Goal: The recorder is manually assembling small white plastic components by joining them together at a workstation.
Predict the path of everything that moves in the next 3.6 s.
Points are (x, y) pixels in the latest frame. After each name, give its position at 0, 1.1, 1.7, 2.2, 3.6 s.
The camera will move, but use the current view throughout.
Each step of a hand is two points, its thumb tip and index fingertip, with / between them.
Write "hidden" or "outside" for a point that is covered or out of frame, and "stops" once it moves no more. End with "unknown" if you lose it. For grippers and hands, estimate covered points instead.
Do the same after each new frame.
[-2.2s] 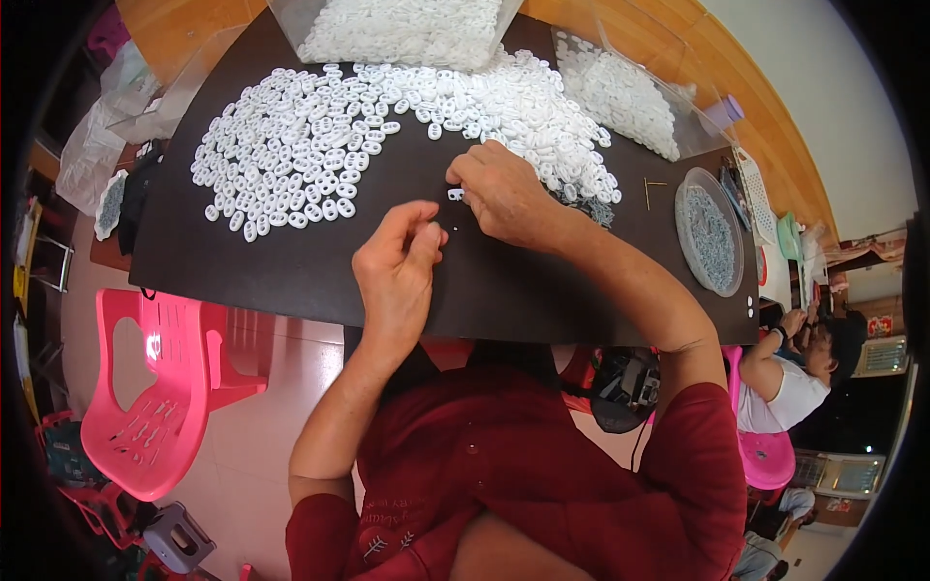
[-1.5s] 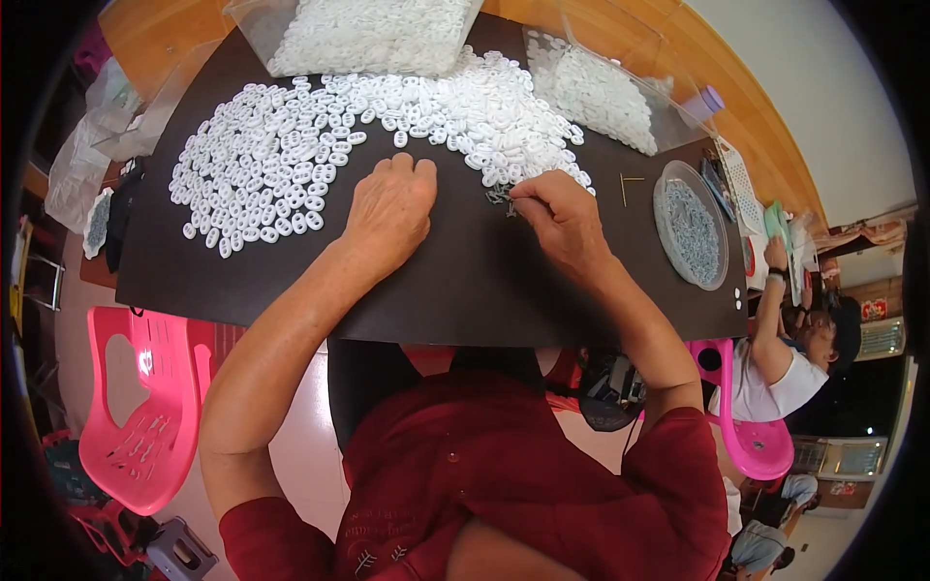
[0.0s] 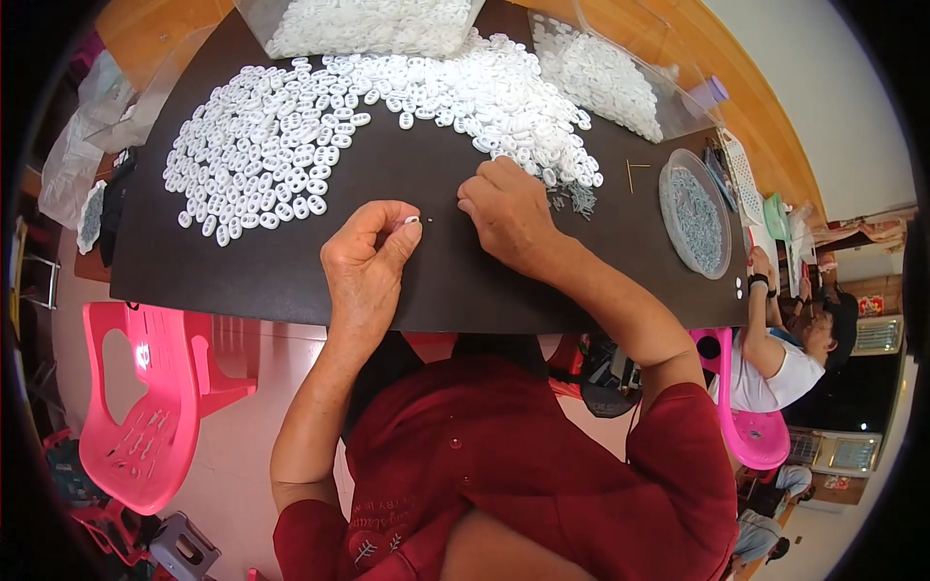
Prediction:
white plastic insert piece: (413, 221) (413, 249) (400, 250) (395, 244) (389, 236)
small gray spring pin: hidden (424, 253) (411, 252) hidden (402, 233)
left hand: (415, 225)/(409, 218) (415, 250)/(420, 246) (403, 252)/(407, 243) (397, 247)/(403, 240) (387, 237)/(391, 227)
right hand: (465, 201)/(468, 196) (433, 251)/(432, 232) (420, 252)/(418, 230) (419, 238)/(415, 225) (484, 169)/(474, 147)

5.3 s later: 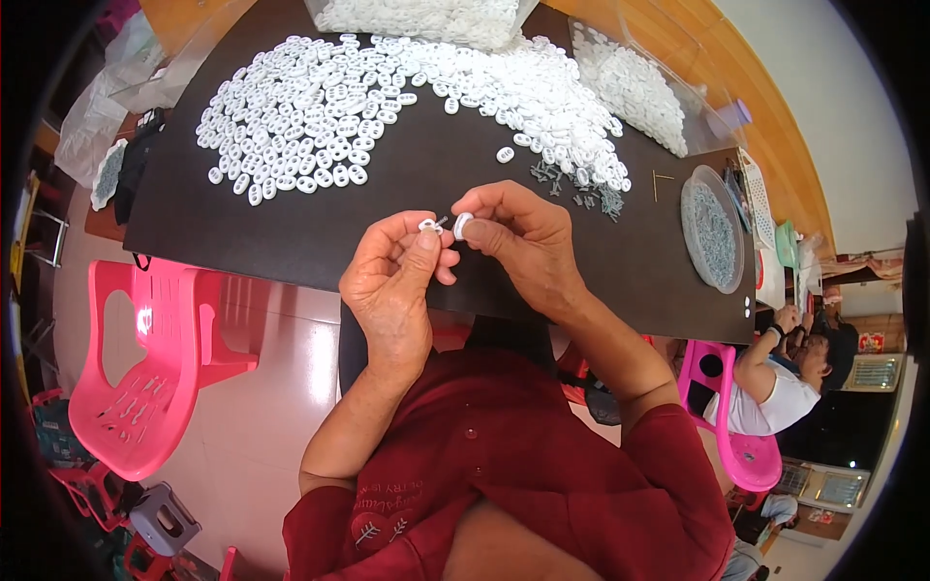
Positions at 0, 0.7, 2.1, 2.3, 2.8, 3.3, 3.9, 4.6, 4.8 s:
white plastic insert piece: (429, 227) hidden (436, 235) (438, 239) (438, 241) (444, 240) stops
white oval two-hole shell: (462, 225) (454, 218) (442, 223) (442, 226) stops
right hand: (469, 228)/(457, 207) (464, 220)/(453, 203) (460, 222)/(452, 208) (464, 222)/(454, 210) (456, 230)/(450, 217) (448, 250)/(441, 212) (451, 251)/(449, 214) stops

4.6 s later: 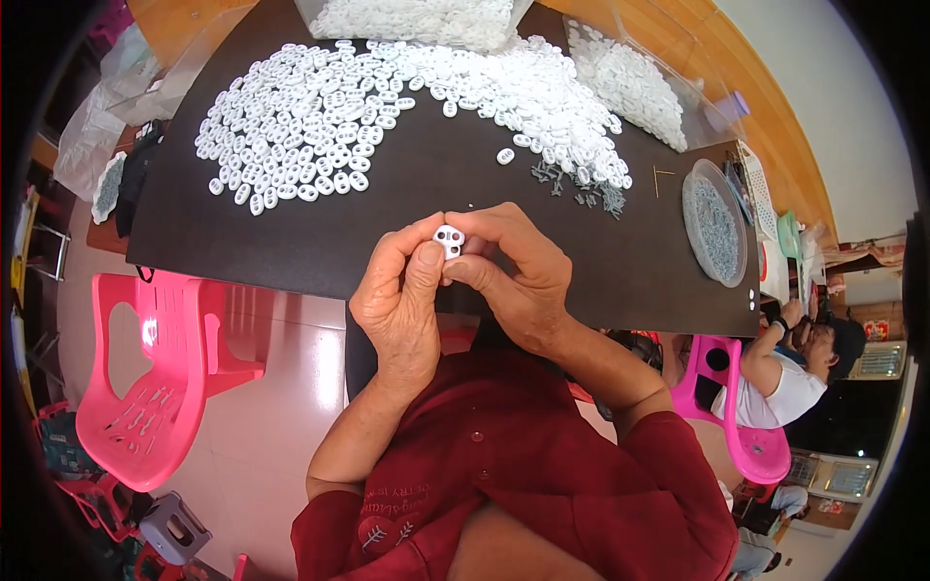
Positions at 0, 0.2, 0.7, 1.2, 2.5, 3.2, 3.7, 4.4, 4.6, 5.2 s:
left hand: (432, 243)/(436, 219) (427, 243)/(434, 218) (426, 246)/(435, 229) (425, 242)/(440, 234) (479, 157)/(497, 149) (456, 193)/(466, 175) (450, 182)/(455, 170) (477, 126)/(498, 121) (455, 130)/(469, 119) (463, 120)/(450, 114)
right hand: (455, 262)/(453, 217) (454, 260)/(451, 217) (448, 263)/(454, 223) (448, 254)/(456, 227) (556, 156)/(553, 146) (536, 173)/(535, 167) (534, 159)/(531, 157) (586, 173)/(590, 170) (583, 176)/(586, 173) (562, 195)/(564, 188)

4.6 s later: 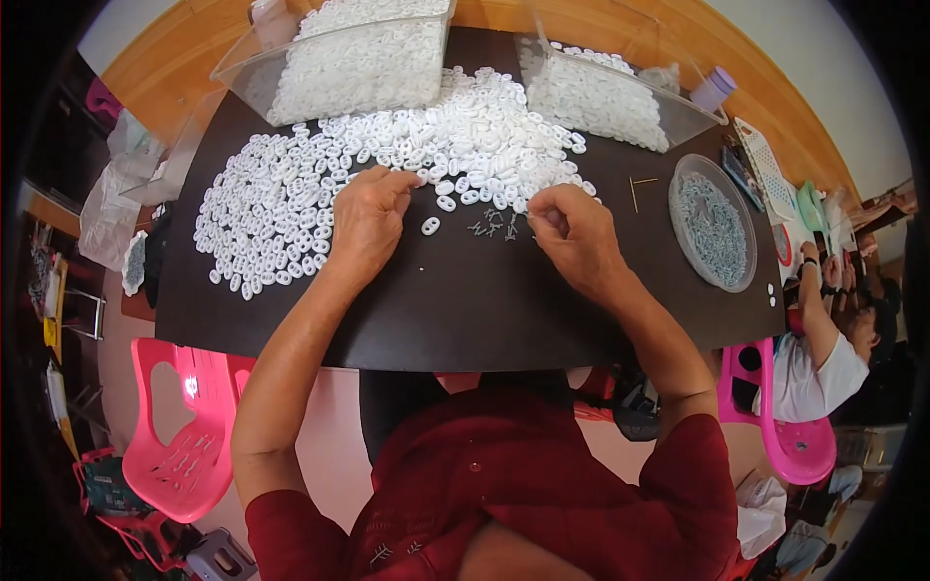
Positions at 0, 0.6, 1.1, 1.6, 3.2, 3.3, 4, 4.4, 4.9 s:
white plastic insert piece: hidden hidden hidden hidden (417, 300) (417, 299) (414, 309) (399, 305) (396, 303)
small gray spring pin: hidden (508, 238) hidden hidden (428, 303) (428, 303) hidden hidden hidden
left hand: (404, 195)/(415, 181) (417, 179)/(404, 176) (429, 181)/(422, 173) (442, 181)/(432, 173) (420, 303)/(423, 297) (420, 303)/(423, 297) (418, 311)/(419, 307) (402, 307)/(405, 301) (398, 308)/(398, 296)
right hand: (536, 214)/(538, 210) (520, 238)/(519, 230) (515, 244)/(515, 236) (511, 246)/(511, 238) (441, 303)/(434, 281) (440, 303)/(433, 281) (433, 309)/(427, 290) (414, 307)/(412, 291) (418, 299)/(419, 295)

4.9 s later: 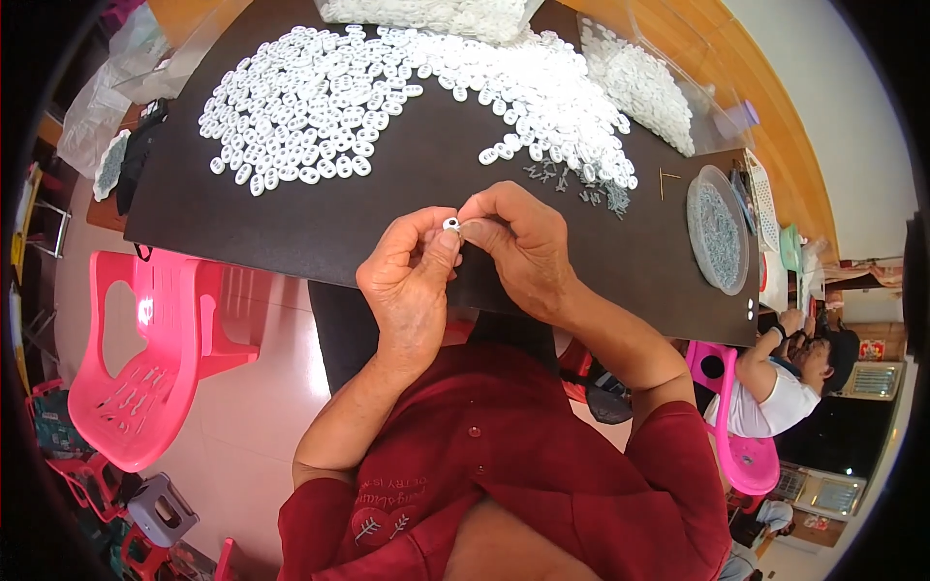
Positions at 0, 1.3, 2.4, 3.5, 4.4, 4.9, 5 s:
white oval two-hole shell: (488, 155) (478, 179) (450, 197) (438, 213) (443, 216) (441, 221) (438, 221)
white plastic insert piece: (450, 224) (434, 214) (428, 216) (430, 225) (443, 229) (443, 236) (440, 238)
left hand: (452, 229)/(453, 217) (437, 217)/(438, 200) (432, 220)/(432, 203) (437, 229)/(430, 201) (428, 223)/(430, 200) stops
right hand: (472, 225)/(475, 221) (490, 181)/(493, 173) (463, 203)/(453, 183) (452, 221)/(442, 200) (450, 236)/(446, 199) (447, 247)/(450, 207) (448, 248)/(450, 209)

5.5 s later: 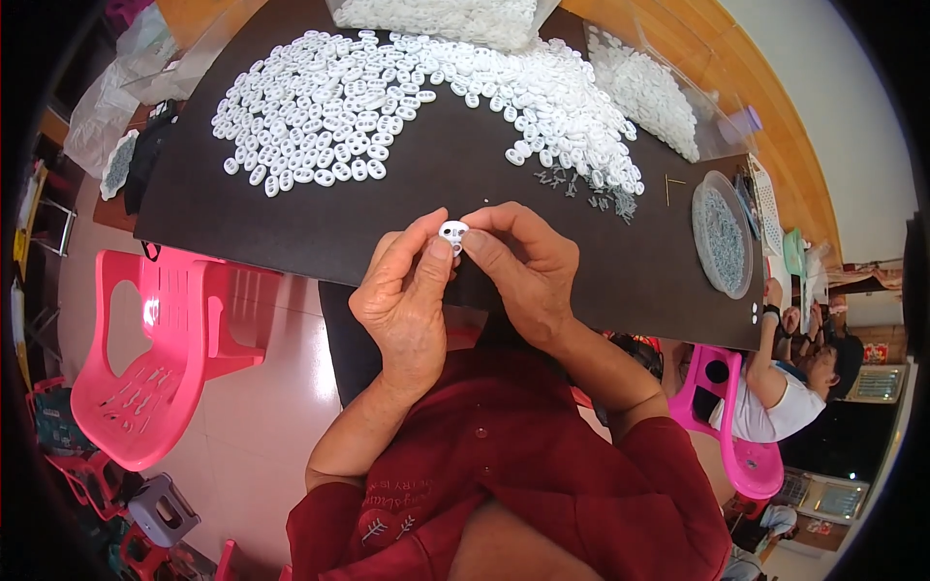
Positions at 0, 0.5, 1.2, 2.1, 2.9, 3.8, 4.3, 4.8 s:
white oval two-hole shell: (453, 231) (446, 229) (446, 231) (441, 235) (433, 246) (471, 215) hidden hidden
white plastic insert piece: (455, 248) (445, 243) (448, 247) (444, 248) (436, 258) (466, 221) hidden hidden
left hand: (444, 241)/(442, 214) (434, 239)/(435, 213) (434, 235)/(432, 208) (429, 241)/(432, 214) (412, 259)/(415, 234) (449, 225)/(455, 194) (503, 156)/(521, 140) (501, 162)/(500, 153)
right hand: (472, 239)/(464, 224) (460, 242)/(455, 227) (457, 251)/(451, 218) (447, 252)/(449, 216) (436, 260)/(441, 228) (492, 212)/(497, 203) (702, 72)/(704, 68) (635, 131)/(638, 125)

